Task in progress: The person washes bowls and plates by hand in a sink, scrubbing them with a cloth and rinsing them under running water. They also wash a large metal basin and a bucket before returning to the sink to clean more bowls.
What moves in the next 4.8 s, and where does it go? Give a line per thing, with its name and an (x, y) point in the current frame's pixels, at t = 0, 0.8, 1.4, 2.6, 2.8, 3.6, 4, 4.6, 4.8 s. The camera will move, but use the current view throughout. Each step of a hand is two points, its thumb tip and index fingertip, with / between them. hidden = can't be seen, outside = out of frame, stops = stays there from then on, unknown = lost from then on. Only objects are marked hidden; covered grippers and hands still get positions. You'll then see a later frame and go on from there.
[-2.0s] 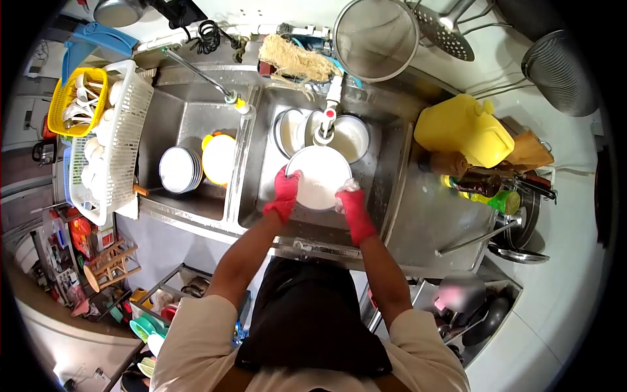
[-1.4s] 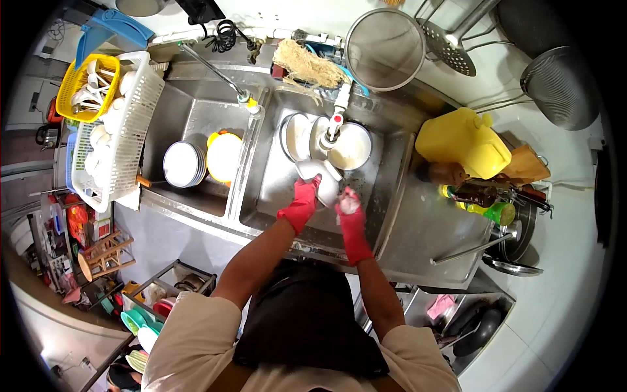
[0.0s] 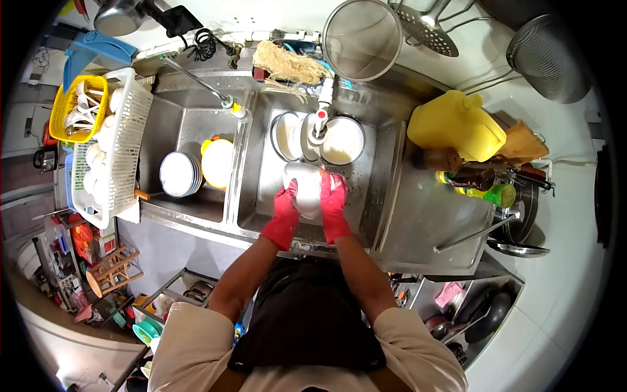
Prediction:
white bowl with blue rim: (305, 188) (304, 190) (307, 182) (278, 173) (222, 167) (174, 174) stops
white bowl with blue rim: (342, 140) (342, 140) (342, 140) (342, 140) (342, 140) (342, 140) (341, 142) (328, 190) (305, 187)
pink dishcloth: (330, 180) (327, 186) (333, 191) (314, 180) (326, 188) (345, 200) (357, 203) (362, 206) (345, 208)
left hand: (291, 180)/(295, 180) (287, 176)/(295, 178) (289, 185)/(297, 178) (276, 199)/(277, 189) (227, 197)/(220, 186) (290, 166)/(291, 165) (331, 156)/(333, 157) (319, 192)/(314, 186) (296, 193)/(286, 174)
right hand: (321, 174)/(325, 170) (314, 185)/(313, 183) (332, 176)/(325, 171) (308, 172)/(306, 167) (323, 180)/(321, 175) (347, 193)/(344, 190) (361, 195)/(357, 192) (366, 196)/(360, 195) (347, 195)/(344, 201)

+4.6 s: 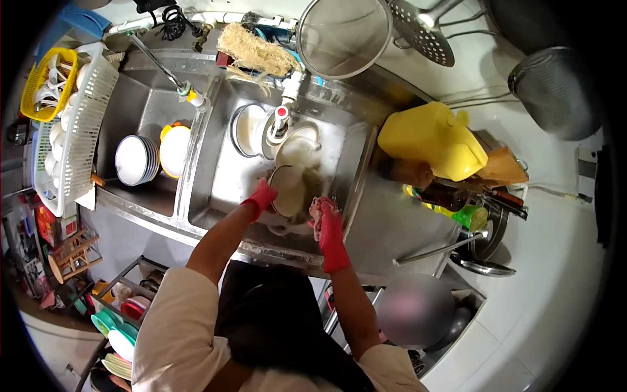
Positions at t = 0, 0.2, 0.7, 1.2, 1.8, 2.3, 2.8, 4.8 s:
white bowl with blue rim: (286, 190) (262, 185) (270, 190) (266, 194) (266, 197) (270, 200) (267, 213) (280, 204)
pink dishcloth: (319, 213) (302, 212) (278, 198) (263, 205) (279, 185) (292, 167) (271, 173) (280, 163)
left hand: (276, 192)/(272, 185) (252, 191)/(244, 170) (254, 186)/(251, 175) (255, 176)/(253, 166) (254, 178)/(254, 168) (256, 178)/(262, 170) (258, 192)/(269, 174) (276, 192)/(282, 186)
right hand: (325, 202)/(319, 200) (305, 199)/(301, 205) (272, 194)/(278, 190) (261, 201)/(257, 192) (268, 188)/(277, 180) (283, 170)/(290, 163) (270, 184)/(266, 168) (278, 169)/(272, 159)

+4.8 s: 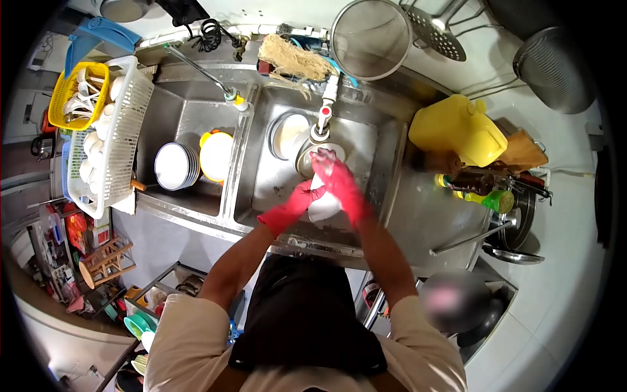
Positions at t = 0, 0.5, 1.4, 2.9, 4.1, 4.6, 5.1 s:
white bowl with blue rim: (325, 197) (305, 181) (296, 187) (169, 166) stops
white bowl with yellow rim: (318, 157) (318, 157) (318, 157) (318, 157) (292, 175) (307, 194) (313, 194)
pink dishcloth: (322, 160) (326, 183) (322, 185) (337, 198) (321, 192) (317, 197) (327, 190)
left hand: (321, 186)/(326, 181) (298, 181)/(299, 177) (283, 178)/(286, 176) (223, 154)/(220, 144) (288, 190)/(276, 166) (290, 183)/(292, 183) (300, 176)/(301, 172)
right hand: (321, 165)/(315, 157) (315, 189)/(321, 177) (318, 183)/(319, 179) (336, 192)/(339, 189) (325, 185)/(322, 184) (305, 201)/(308, 197) (315, 197)/(316, 191)

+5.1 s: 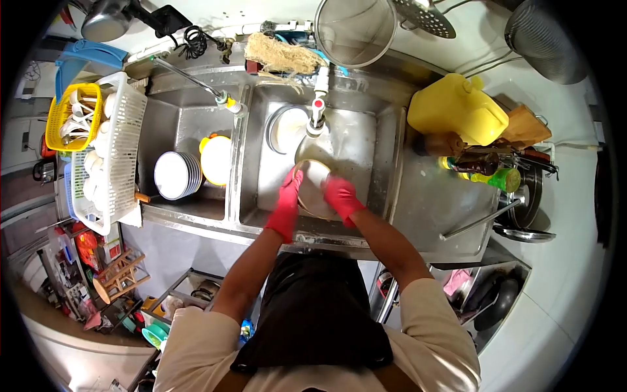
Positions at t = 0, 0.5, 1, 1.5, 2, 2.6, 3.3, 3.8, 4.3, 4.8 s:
white bowl with yellow rim: (315, 188) (323, 184) (312, 193) (315, 193) (314, 197) (320, 180) (313, 173) (318, 178) (308, 169) (317, 198)
pink dishcloth: (330, 183) (306, 171) (332, 148) (337, 145) (328, 159) (346, 190) (336, 191) (344, 187) (323, 174) (330, 167)
left hand: (301, 171)/(302, 167) (299, 170)/(299, 163) (303, 175)/(301, 165) (311, 181)/(311, 162) (308, 187)/(318, 166) (296, 174)/(292, 160) (301, 183)/(292, 178) (301, 177)/(292, 172) (311, 163)/(315, 160) (298, 183)/(308, 180)
right hand: (319, 191)/(320, 185) (306, 177)/(306, 173) (340, 151)/(340, 148) (347, 143)/(349, 137) (328, 165)/(324, 148) (341, 188)/(339, 184) (336, 185)/(336, 184) (335, 187)/(335, 180) (317, 193)/(315, 171) (338, 166)/(326, 163)

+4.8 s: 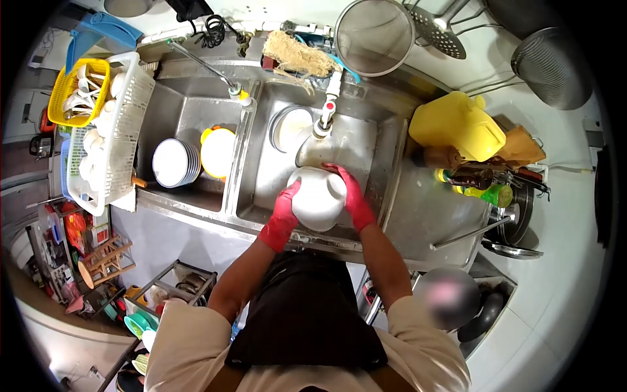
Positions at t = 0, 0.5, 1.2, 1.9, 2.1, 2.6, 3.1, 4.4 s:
white bowl with yellow rim: (317, 198) (306, 190) (298, 186) (172, 152) (165, 159) stops
pink dishcloth: (331, 170) (321, 173) (325, 188) (338, 198) (330, 199) (367, 164) (435, 143) (396, 161)
left hand: (300, 181)/(310, 179) (306, 178)/(306, 180) (290, 178)/(290, 177) (170, 161)/(169, 155) (179, 160)/(175, 154) (274, 167)/(279, 153) (468, 117)/(493, 112) (321, 163)/(313, 150)
right hand: (339, 169)/(328, 165) (319, 180)/(318, 165) (326, 177)/(319, 176) (342, 188)/(337, 189) (337, 187)/(330, 185) (384, 167)/(378, 149) (440, 148)/(439, 126) (407, 163)/(399, 145)

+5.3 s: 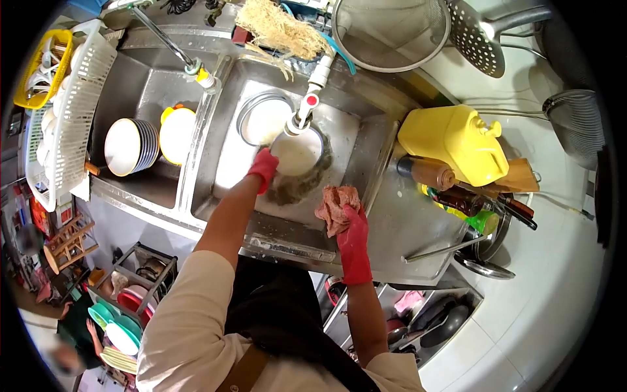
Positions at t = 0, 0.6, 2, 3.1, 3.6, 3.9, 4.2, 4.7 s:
white bowl with blue rim: (297, 151) (255, 168) (279, 197) (278, 209) (273, 207) (289, 176) (289, 171) (280, 172)
pink dishcloth: (337, 208) (300, 182) (281, 181) (281, 167) (308, 194) (308, 211) (306, 204) (292, 225)
left hand: (277, 161)/(276, 159) (246, 186)/(235, 173) (253, 183)/(253, 170) (258, 190)/(264, 176) (249, 208)/(260, 181) (261, 177)/(254, 162) (250, 186)/(242, 177) (240, 172)/(237, 159)
right hand: (348, 207)/(349, 192) (301, 175)/(300, 163) (272, 179)/(273, 175) (273, 156)/(280, 150) (288, 192)/(285, 182) (308, 193)/(312, 203) (309, 192)/(311, 187) (298, 202)/(299, 206)

